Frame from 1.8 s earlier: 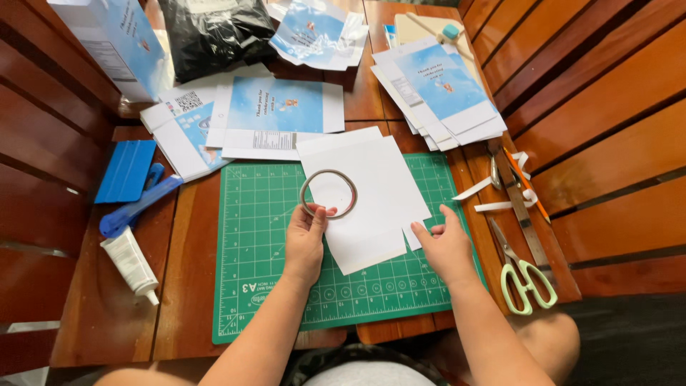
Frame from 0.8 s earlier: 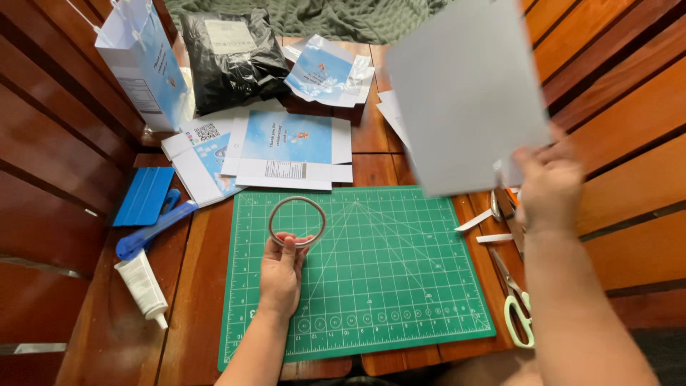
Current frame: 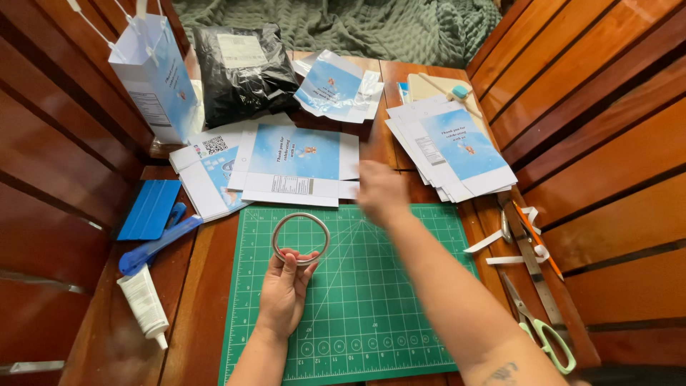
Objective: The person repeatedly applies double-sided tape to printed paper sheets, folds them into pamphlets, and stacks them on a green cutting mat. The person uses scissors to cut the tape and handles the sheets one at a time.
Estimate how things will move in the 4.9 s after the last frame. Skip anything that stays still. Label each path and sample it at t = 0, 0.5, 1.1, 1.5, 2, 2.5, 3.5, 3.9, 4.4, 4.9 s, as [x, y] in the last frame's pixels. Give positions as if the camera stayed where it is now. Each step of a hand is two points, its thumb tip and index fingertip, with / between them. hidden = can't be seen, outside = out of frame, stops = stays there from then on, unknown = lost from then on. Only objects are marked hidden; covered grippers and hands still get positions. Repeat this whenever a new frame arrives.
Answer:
roll of double-sided tape: [300, 238] [301, 239] [301, 239] [302, 239] [303, 240] [302, 240] [301, 243] [344, 258] [400, 282] [409, 290]
blue and white printed sheet: [295, 162] [295, 162] [291, 161] [293, 164] [293, 164] [293, 163] [406, 269] stops
left hand: [288, 257]/[294, 255] [289, 258]/[294, 256] [288, 258]/[294, 256] [288, 255]/[296, 254] [288, 256]/[295, 254] [288, 255]/[295, 255] [290, 261]/[295, 261] [331, 273]/[342, 269] [385, 305]/[388, 281] [394, 308]/[396, 300]
right hand: [355, 187]/[354, 166] [314, 206]/[312, 197] [319, 192]/[319, 197] [312, 211]/[311, 203] [311, 210]/[309, 200] [319, 202]/[313, 202] [361, 300]/[353, 289] [355, 293]/[354, 272] [408, 300]/[398, 289] [403, 314]/[396, 294]

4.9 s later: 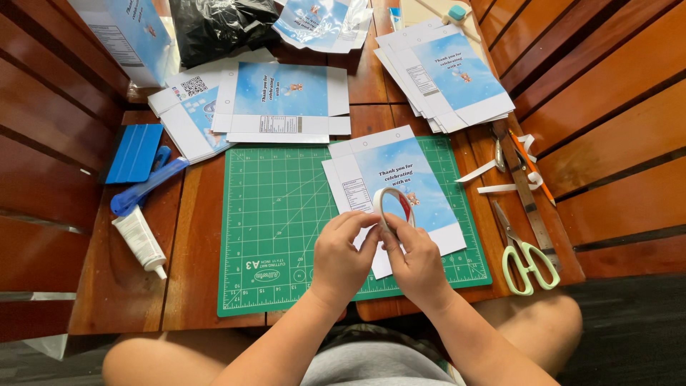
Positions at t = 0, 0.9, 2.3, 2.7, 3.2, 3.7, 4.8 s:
roll of double-sided tape: [393, 211] [397, 208] [456, 278] [431, 284] stops
left hand: [379, 228]/[380, 219] [378, 223]/[371, 216] [367, 239]/[367, 233] [374, 263]/[367, 257] [379, 271]/[368, 259] [379, 274]/[368, 259] [378, 277]/[368, 260]
right hand: [388, 235]/[381, 216] [379, 227]/[378, 212] [435, 260]/[433, 263] [394, 268]/[402, 269] [392, 267]/[401, 266] stops

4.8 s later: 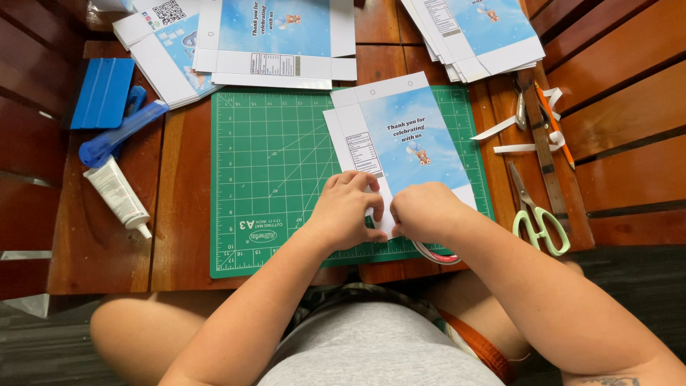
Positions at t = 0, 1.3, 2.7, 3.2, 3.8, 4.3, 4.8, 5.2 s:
roll of double-sided tape: [439, 247] hidden [416, 207] [418, 203] [421, 204] [425, 205] [428, 202] [405, 173]
scissors with light green handles: [532, 212] [532, 212] [503, 267] [434, 282] [426, 273] [424, 272] [423, 272] [469, 275]
left hand: [384, 242]/[373, 224] [403, 235]/[387, 211] [405, 236]/[399, 234] [401, 234]/[399, 230] [408, 234]/[404, 231] [412, 234]/[400, 233] [412, 231]/[406, 229] [400, 208]/[398, 208]
right hand: [395, 232]/[409, 228] [417, 226]/[423, 219] [495, 304]/[508, 265] [425, 317]/[445, 270] [418, 304]/[437, 261] [417, 303]/[435, 260] [422, 300]/[432, 262] [451, 292]/[470, 253]

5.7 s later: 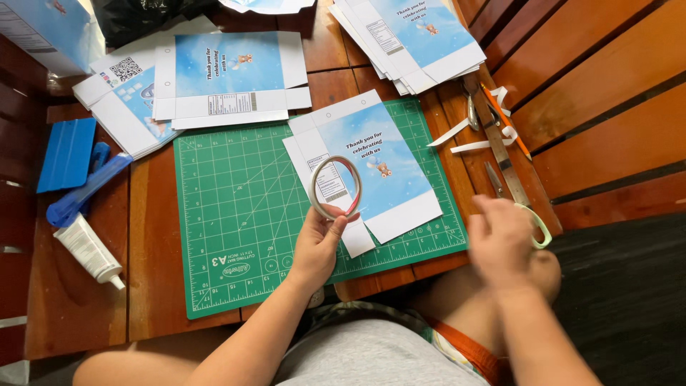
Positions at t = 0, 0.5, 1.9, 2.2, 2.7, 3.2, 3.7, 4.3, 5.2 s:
roll of double-sided tape: [336, 188] [337, 189] [233, 193] [237, 199] [312, 202] [355, 206] [371, 197] [421, 229] [387, 256]
blue and white printed sheet: [364, 167] [364, 167] [376, 122] [340, 172] stops
left hand: [342, 218]/[344, 215] [344, 217]/[344, 214] [255, 216]/[258, 213] [255, 223]/[257, 220] [308, 223]/[327, 228] [321, 219]/[325, 211] [352, 232]/[348, 233] [322, 227]/[319, 214] [336, 255]/[325, 250]
right hand: [481, 215]/[476, 197] [351, 283]/[356, 244] [418, 233]/[425, 217] [344, 233]/[317, 232] [332, 242]/[324, 212] [354, 234]/[353, 221] [370, 225]/[365, 206] [396, 229]/[393, 227] [348, 244]/[352, 244]

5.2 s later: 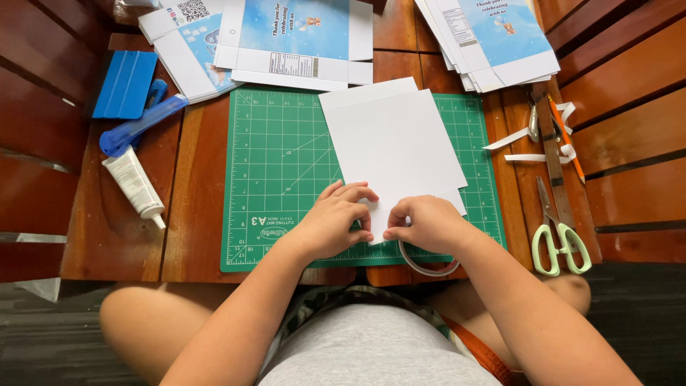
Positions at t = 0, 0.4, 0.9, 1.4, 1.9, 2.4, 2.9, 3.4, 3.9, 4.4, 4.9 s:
roll of double-sided tape: [429, 253] [427, 252] [426, 252] [428, 254] [467, 242] hidden hidden hidden hidden hidden hidden
left hand: [375, 242]/[364, 235] [375, 243]/[363, 234] [376, 243]/[364, 235] [377, 245]/[368, 234] [378, 245]/[372, 235] [378, 246]/[372, 235] [378, 246]/[372, 236] [379, 247]/[375, 235] [420, 229]/[411, 207] [436, 221]/[424, 198] [437, 221]/[425, 199]
right hand: [390, 234]/[394, 235] [389, 234]/[394, 235] [389, 233]/[393, 234] [389, 237]/[392, 234] [441, 226]/[441, 230] [436, 219]/[444, 221] [435, 220]/[445, 220] [433, 221]/[445, 221] [435, 218]/[446, 218] [446, 201]/[446, 199] [449, 204]/[444, 199]

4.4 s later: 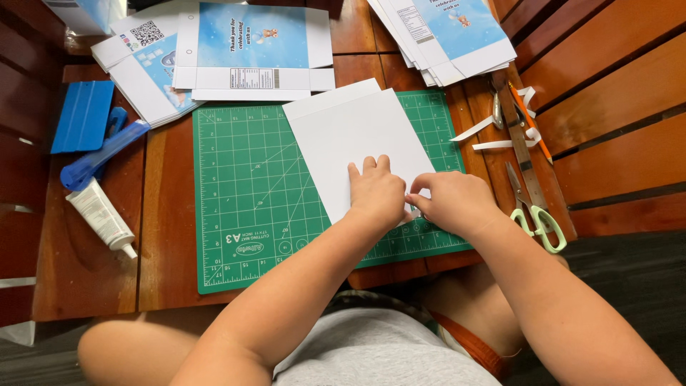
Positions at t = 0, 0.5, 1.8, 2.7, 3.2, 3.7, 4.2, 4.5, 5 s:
roll of double-sided tape: hidden hidden [427, 192] [426, 192] [426, 191] [427, 192] [401, 163] [317, 130] [317, 138]
scissors with light green handles: [528, 211] [528, 211] [532, 226] [437, 262] [435, 260] [436, 260] [489, 242] [512, 205] [520, 210]
left hand: [409, 216]/[396, 195] [410, 217]/[397, 197] [412, 215]/[410, 217] [412, 216]/[411, 216] [412, 216]/[411, 216] [412, 216]/[410, 218] [390, 188]/[394, 186] [315, 157]/[323, 154] [313, 164]/[323, 161]
right hand: [413, 197]/[414, 194] [416, 199]/[411, 195] [532, 263]/[540, 222] [441, 279]/[447, 247] [436, 279]/[443, 248] [436, 279]/[442, 248] [481, 258]/[495, 225] [509, 217]/[518, 198] [328, 285]/[358, 217]

